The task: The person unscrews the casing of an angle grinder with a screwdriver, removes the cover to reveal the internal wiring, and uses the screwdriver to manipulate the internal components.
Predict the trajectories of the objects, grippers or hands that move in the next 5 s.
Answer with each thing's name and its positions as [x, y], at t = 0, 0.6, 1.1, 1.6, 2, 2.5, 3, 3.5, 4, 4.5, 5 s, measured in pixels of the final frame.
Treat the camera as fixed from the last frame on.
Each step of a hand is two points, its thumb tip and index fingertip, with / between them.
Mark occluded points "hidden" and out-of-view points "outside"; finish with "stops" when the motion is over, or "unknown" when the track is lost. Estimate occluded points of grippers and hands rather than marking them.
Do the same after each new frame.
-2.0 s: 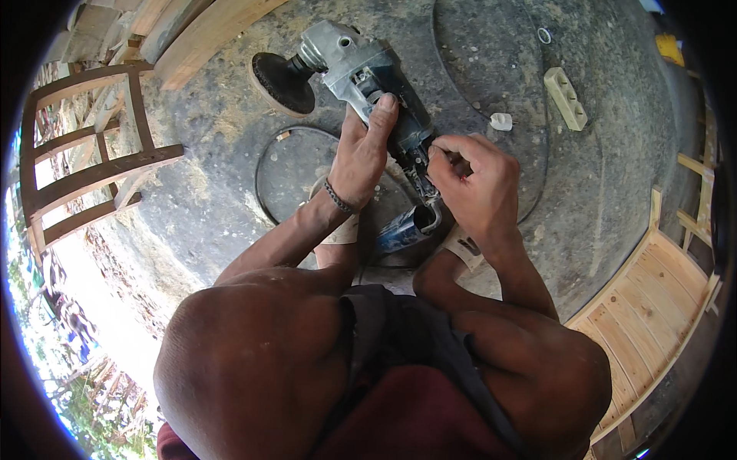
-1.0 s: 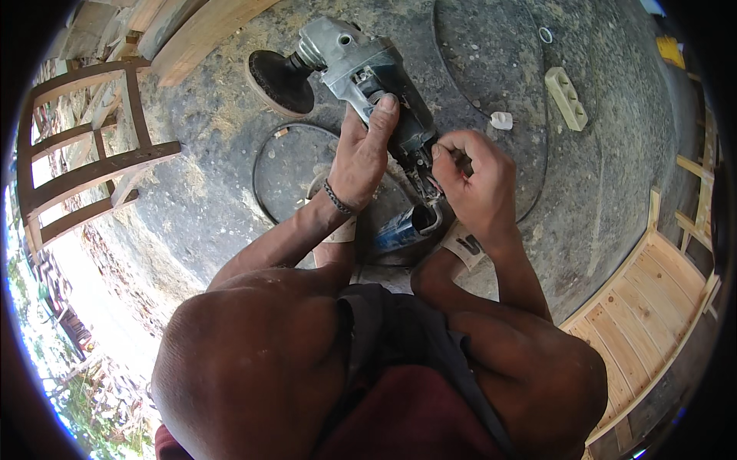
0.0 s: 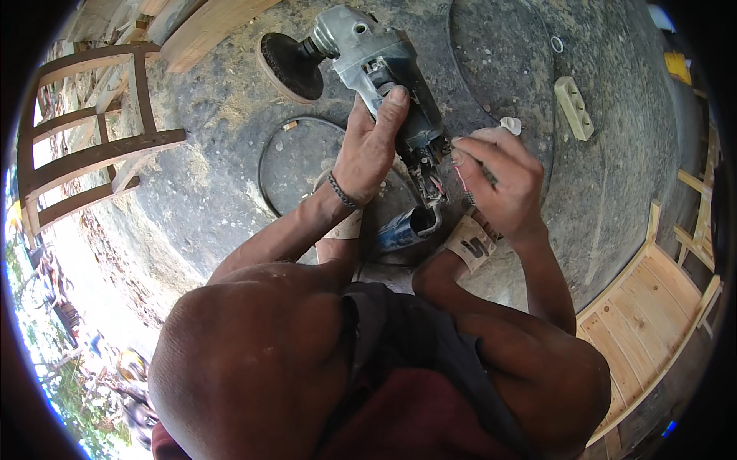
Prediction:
angle grinder with sanding pad: [386, 79] [392, 80] [396, 80] [394, 82] [396, 88] [396, 93] [392, 93] [398, 96] [401, 100] [404, 102] [408, 103]
left hand: [389, 89]/[412, 91] [395, 91]/[422, 98] [397, 93]/[418, 97] [384, 87]/[421, 98] [381, 86]/[419, 96] [374, 86]/[413, 93] [372, 89]/[410, 96] [375, 91]/[412, 97] [380, 96]/[418, 105] stops
right hand: [462, 157]/[461, 140] [454, 155]/[457, 143] [463, 155]/[467, 154] [465, 156]/[465, 148] [444, 163]/[450, 145] [441, 155]/[443, 145] [435, 160]/[439, 146] [453, 165]/[458, 148] [449, 170]/[455, 156] [449, 177]/[456, 158] [450, 178]/[463, 168]

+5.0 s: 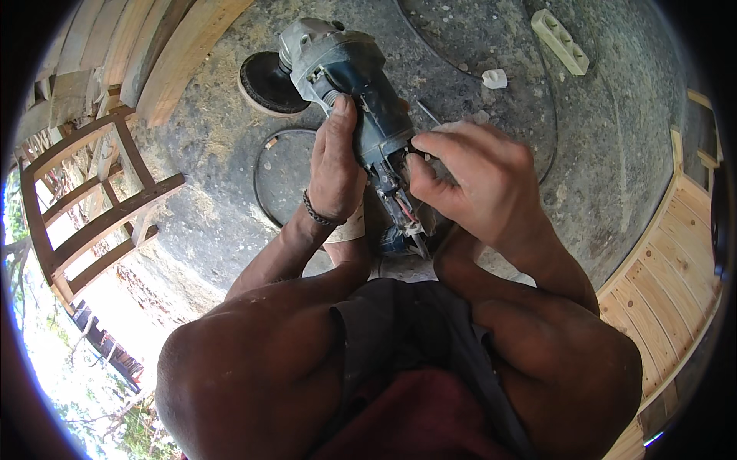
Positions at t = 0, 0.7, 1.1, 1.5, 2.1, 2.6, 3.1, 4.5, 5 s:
angle grinder with sanding pad: [358, 91] [367, 101] [367, 104] [371, 109] [363, 99] [360, 92] [360, 86] [372, 79] [374, 79]
left hand: [323, 97]/[380, 90] [309, 104]/[393, 105] [306, 106]/[392, 107] [313, 106]/[391, 111] [344, 102]/[384, 95] [368, 112]/[385, 103] [378, 113]/[380, 95] [404, 110]/[384, 86] [402, 109]/[389, 87]
right hand: [418, 159]/[427, 144] [425, 169]/[425, 150] [422, 170]/[422, 151] [422, 172]/[422, 154] [440, 152]/[441, 136] [440, 146]/[445, 135] [445, 141]/[448, 134] [444, 134]/[457, 135] [446, 144]/[454, 142]

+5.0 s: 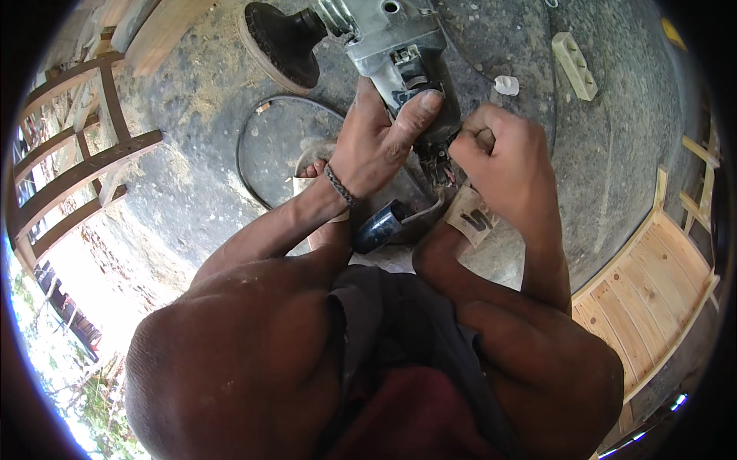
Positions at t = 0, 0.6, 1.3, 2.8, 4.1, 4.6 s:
angle grinder with sanding pad: [405, 58] [408, 59] [401, 62] [392, 58] stops
left hand: [434, 95]/[414, 69] [428, 94]/[417, 75] [418, 88]/[413, 73] [400, 83]/[407, 79] [390, 78]/[409, 89] [387, 78]/[406, 87]
right hand: [462, 139]/[470, 140] [464, 139]/[467, 157] [451, 138]/[454, 153] [457, 143]/[458, 144] [457, 146]/[457, 132] [457, 146]/[463, 134]

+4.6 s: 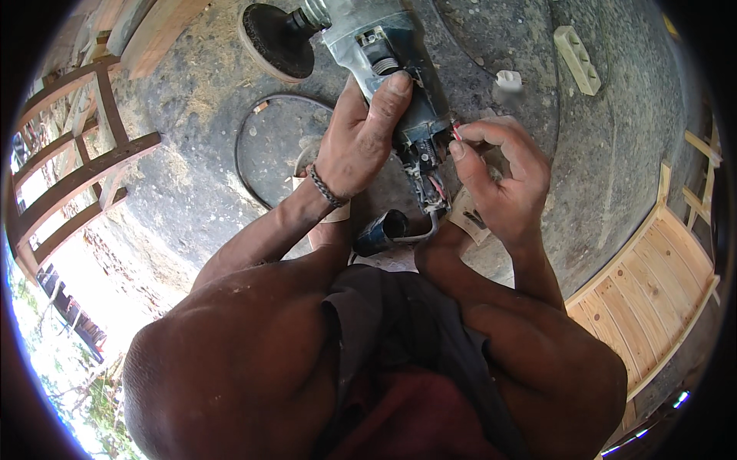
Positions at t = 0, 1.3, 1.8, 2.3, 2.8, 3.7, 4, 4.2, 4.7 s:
right hand: [458, 143]/[463, 131] [457, 141]/[458, 131] [453, 144]/[458, 135] [457, 147]/[456, 135] [454, 141]/[454, 133] [452, 149]/[443, 134] [464, 141]/[461, 124] [456, 142]/[458, 134] [443, 143]/[452, 136]

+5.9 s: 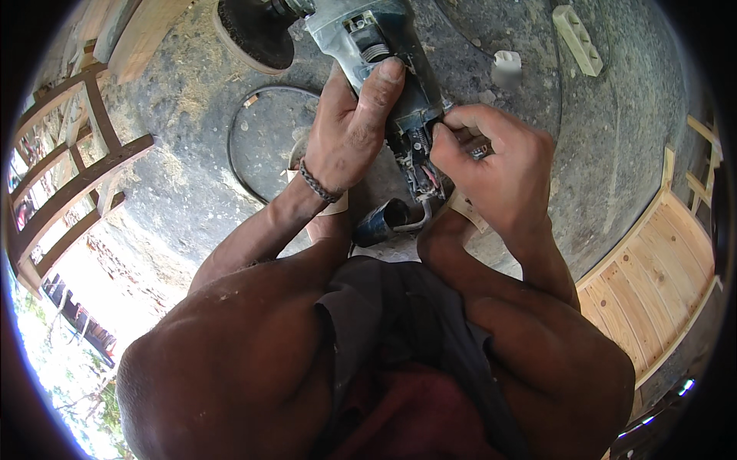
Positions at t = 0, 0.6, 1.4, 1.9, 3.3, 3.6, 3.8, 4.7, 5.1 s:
angle grinder with sanding pad: [374, 44] [378, 46] [373, 43] [370, 45] [358, 55] [366, 66] [363, 68] [369, 75] [370, 74]
left hand: [377, 62]/[389, 72] [379, 64]/[386, 79] [368, 54]/[392, 78] [363, 57]/[386, 82] [347, 67]/[358, 66] [359, 66]/[381, 77] [367, 73]/[374, 86] [371, 73]/[388, 93] [368, 73]/[391, 94]
right hand: [441, 130]/[451, 123] [458, 134]/[461, 132] [445, 126]/[452, 116] [439, 123]/[431, 111] [442, 123]/[424, 121] [445, 123]/[446, 107] [431, 119]/[430, 104] [422, 120]/[437, 118] [430, 123]/[437, 119]

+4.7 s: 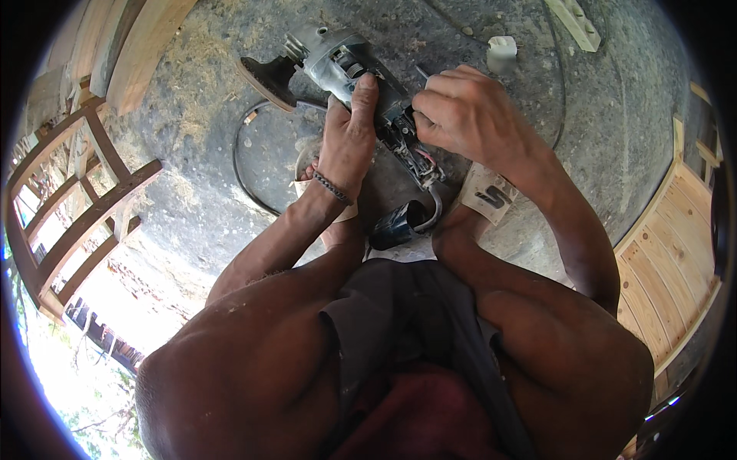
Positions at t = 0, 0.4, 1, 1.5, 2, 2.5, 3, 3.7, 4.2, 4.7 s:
left hand: [361, 76]/[384, 94] [359, 77]/[386, 94] [368, 80]/[386, 92] [362, 78]/[379, 89] [357, 76]/[383, 90] [355, 77]/[381, 89] [360, 77]/[381, 92] [355, 76]/[380, 86] [370, 112]/[354, 75] [362, 82]/[386, 97]
right hand: [419, 119]/[434, 115] [427, 121]/[435, 115] [426, 120]/[429, 113] [420, 128]/[433, 120] [422, 118]/[423, 109] [418, 121]/[420, 114] [422, 120]/[437, 122] [431, 121]/[431, 106] [424, 122]/[424, 110] [435, 124]/[447, 129]

